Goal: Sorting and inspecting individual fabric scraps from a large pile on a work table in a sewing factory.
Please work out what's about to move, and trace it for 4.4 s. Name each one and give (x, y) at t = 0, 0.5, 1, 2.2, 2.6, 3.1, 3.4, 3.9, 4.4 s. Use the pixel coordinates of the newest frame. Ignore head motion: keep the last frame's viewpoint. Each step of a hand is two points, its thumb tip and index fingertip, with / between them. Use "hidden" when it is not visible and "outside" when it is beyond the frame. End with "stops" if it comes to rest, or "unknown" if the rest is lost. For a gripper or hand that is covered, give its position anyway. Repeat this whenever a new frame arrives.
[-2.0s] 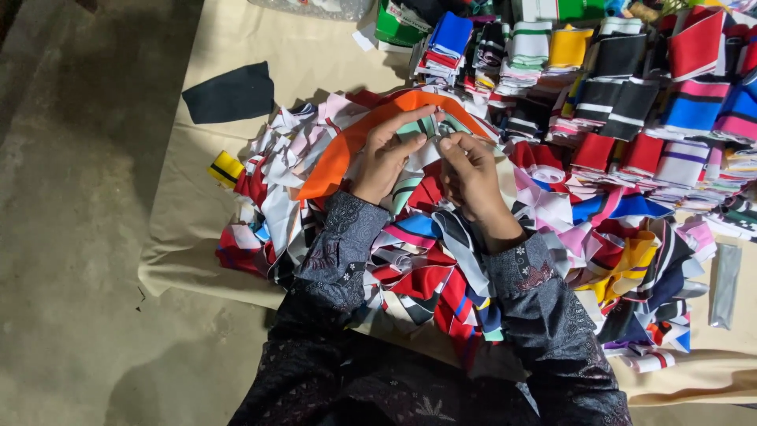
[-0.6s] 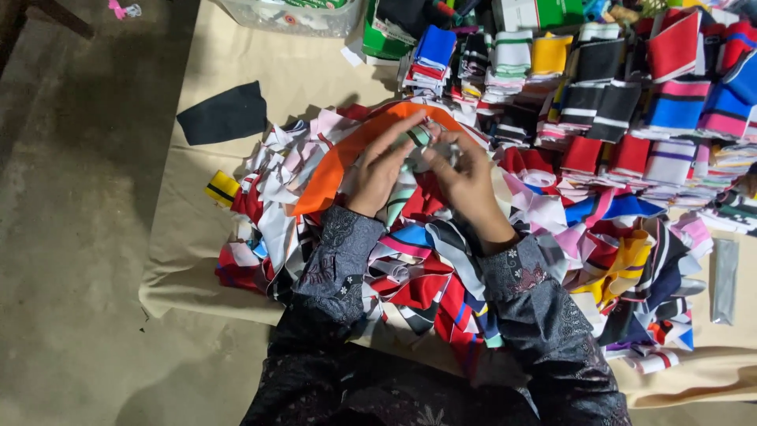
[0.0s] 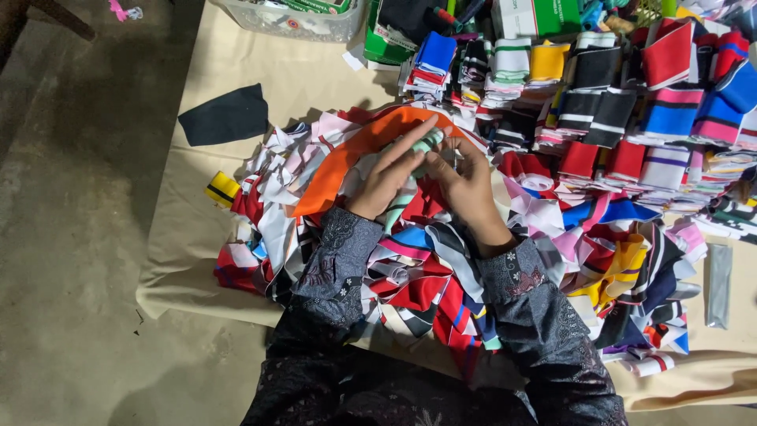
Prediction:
mint green fabric strip with dark stripe: (426, 142) (424, 143) (424, 144) (422, 148) (447, 154) (444, 152) (435, 149) (421, 146) (410, 142)
small metal thread snips: (454, 157) (453, 156) (448, 161) (452, 167) (497, 160) (513, 155) (468, 168) (446, 171) (438, 169)
left hand: (421, 151)/(436, 122) (416, 149)/(430, 117) (414, 138)/(423, 114) (419, 158)/(425, 112) (435, 171)/(430, 169) (448, 176)/(455, 165) (428, 158)/(441, 147) (421, 153)/(423, 154) (419, 151)/(414, 150)
right hand: (423, 152)/(427, 153) (423, 153)/(426, 157) (419, 160)/(427, 169) (417, 158)/(427, 165) (472, 140)/(471, 155) (495, 133)/(491, 148) (436, 155)/(443, 164) (416, 165)/(424, 170) (413, 164)/(421, 173)

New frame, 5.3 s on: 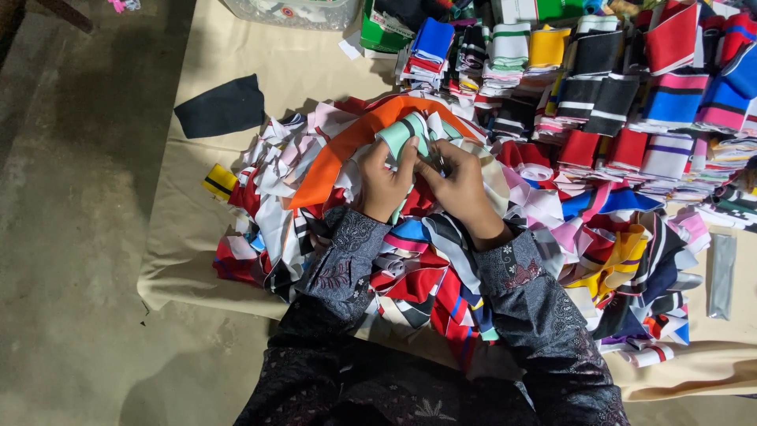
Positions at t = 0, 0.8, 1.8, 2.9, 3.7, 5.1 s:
mint green fabric strip with dark stripe: (406, 135) (406, 137) (409, 139) (420, 134) (430, 138) (431, 138)
small metal thread snips: (435, 157) (435, 158) (429, 157) (459, 149) (455, 155) (475, 151)
left hand: (417, 138)/(414, 137) (419, 137)/(417, 137) (420, 141)/(418, 141) (428, 143)/(424, 146) (429, 136)/(441, 143) (420, 139)/(429, 131)
right hand: (414, 159)/(423, 162) (417, 160)/(426, 168) (413, 162)/(424, 169) (432, 143)/(436, 146) (424, 144)/(431, 129) (443, 136)/(453, 146)

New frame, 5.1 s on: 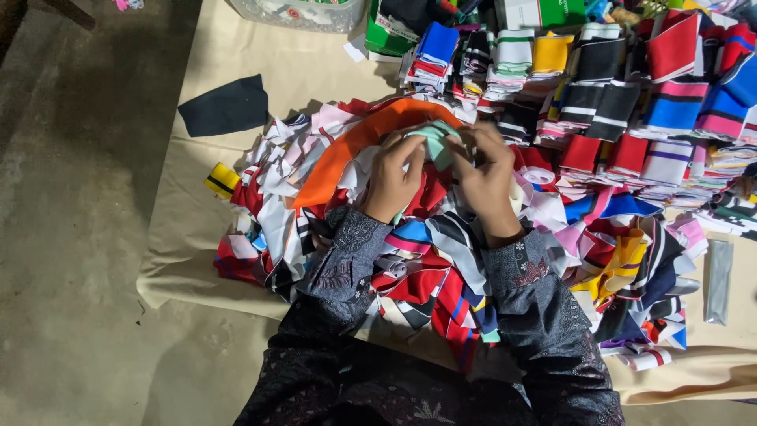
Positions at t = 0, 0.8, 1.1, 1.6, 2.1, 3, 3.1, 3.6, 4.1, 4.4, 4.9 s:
mint green fabric strip with dark stripe: (433, 141) (448, 147) (425, 154) (426, 138) (409, 130) (395, 159) (398, 158) (400, 148) stops
small metal thread snips: (475, 154) (491, 148) (464, 166) (464, 157) (450, 158) (449, 161) (460, 159) hidden hidden hidden hidden
white fabric strip: hidden hidden (425, 196) (425, 196) (429, 184) (413, 163) (417, 161) (432, 147) (443, 163) (425, 155) (412, 141)
left hand: (421, 141)/(431, 134) (436, 158)/(448, 149) (411, 142)/(416, 118) (411, 143)/(409, 120) (404, 136)/(391, 104) (408, 136)/(408, 144) (405, 133)/(408, 139) (430, 139)/(425, 138) (423, 133)/(425, 137) (427, 132)/(418, 143) (429, 138)/(418, 146)
right hand: (445, 139)/(454, 149) (455, 146)/(458, 146) (424, 171)/(428, 171) (420, 151)/(433, 136) (413, 162)/(426, 171) (417, 167)/(425, 168) (422, 159)/(429, 155) (465, 182)/(461, 175) (497, 195)/(513, 153) (494, 243)/(501, 234) (475, 154)/(487, 116)

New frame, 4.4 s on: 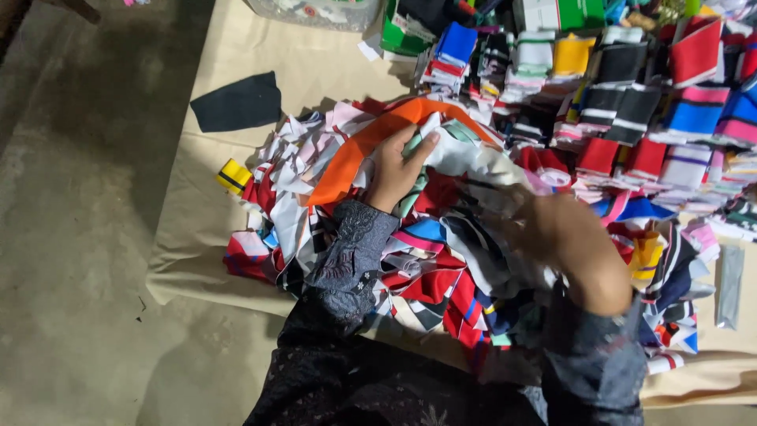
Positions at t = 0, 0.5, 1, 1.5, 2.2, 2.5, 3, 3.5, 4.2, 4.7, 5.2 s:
mint green fabric strip with dark stripe: (413, 144) (413, 144) (419, 154) (416, 152) (418, 152) (422, 153) stops
white fabric strip: (459, 154) (445, 140) (467, 145) (469, 148) (476, 147) (480, 147) (477, 146) (474, 146) (468, 146) stops
left hand: (443, 133)/(433, 144) (445, 139)/(432, 146) (453, 148)/(435, 162) (448, 143)/(432, 160) (451, 141)/(436, 157) (455, 143)/(443, 155) (459, 148)/(449, 154) stops
right hand: (507, 244)/(513, 236) (488, 155)/(504, 118) (474, 162)/(463, 131) (441, 166)/(445, 155) (438, 169)/(445, 166) stops

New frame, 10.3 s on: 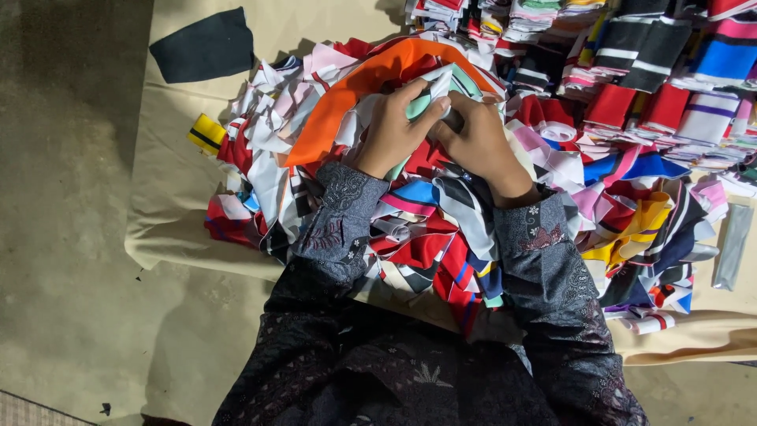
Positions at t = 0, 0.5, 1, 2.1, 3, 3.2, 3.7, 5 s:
mint green fabric strip with dark stripe: (419, 106) (418, 106) (417, 108) (416, 109) (413, 106) (410, 103) (413, 104) (403, 135)
white fabric strip: (441, 92) (442, 92) (440, 95) (440, 95) (440, 94) (440, 100) (451, 89) (427, 99)
left hand: (452, 103)/(439, 95) (446, 104)/(440, 98) (445, 105)/(439, 98) (443, 105)/(440, 94) (440, 100)/(435, 97) (431, 93)/(432, 85) (439, 101)/(436, 92) (384, 72)/(393, 54)
right hand: (436, 123)/(443, 124) (437, 124)/(445, 126) (430, 121)/(444, 125) (431, 122)/(442, 125) (443, 107)/(461, 123) (441, 102)/(451, 123) (472, 83)/(466, 98) (428, 159)/(428, 158)

